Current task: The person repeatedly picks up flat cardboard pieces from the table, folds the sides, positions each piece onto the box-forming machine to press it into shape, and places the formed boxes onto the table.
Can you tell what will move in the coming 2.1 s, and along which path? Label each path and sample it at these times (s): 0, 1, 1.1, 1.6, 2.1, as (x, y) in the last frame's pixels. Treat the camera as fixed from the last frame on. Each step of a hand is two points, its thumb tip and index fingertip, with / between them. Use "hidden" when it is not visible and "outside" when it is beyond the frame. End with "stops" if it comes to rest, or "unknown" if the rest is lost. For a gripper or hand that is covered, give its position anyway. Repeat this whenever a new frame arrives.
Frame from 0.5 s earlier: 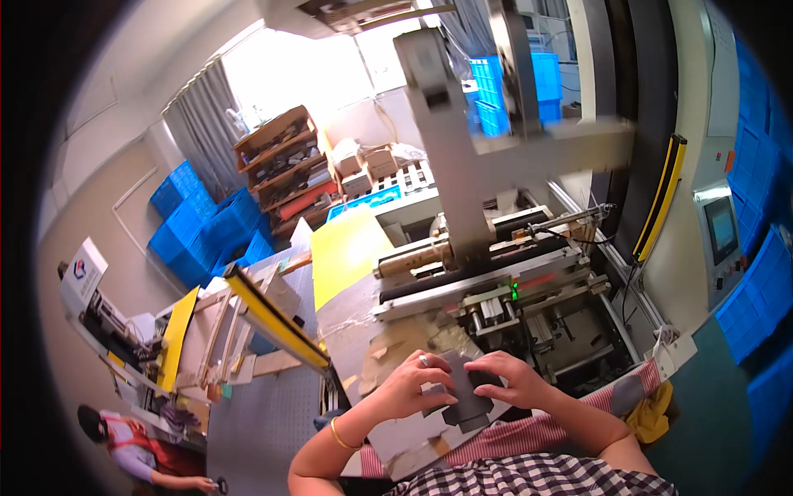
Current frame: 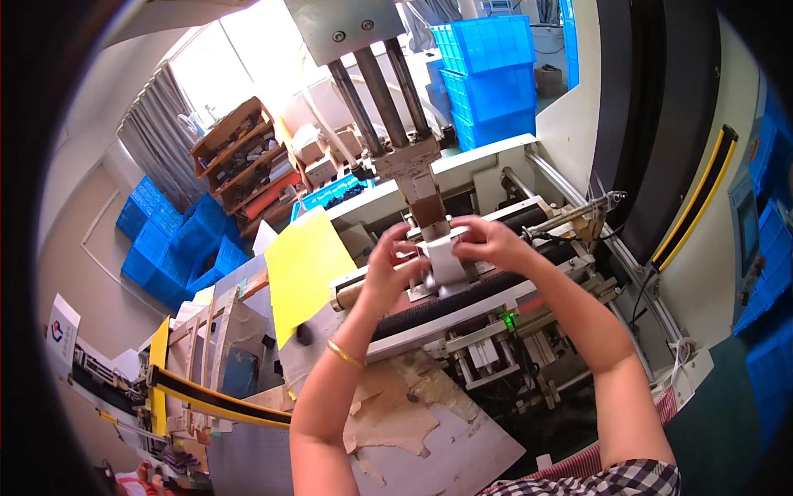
left hand: (427, 264)/(409, 224) (292, 476)/(292, 472) outside outside outside
right hand: (456, 251)/(450, 226) outside/(406, 495) outside (338, 454)/(337, 453) (337, 476)/(333, 477)

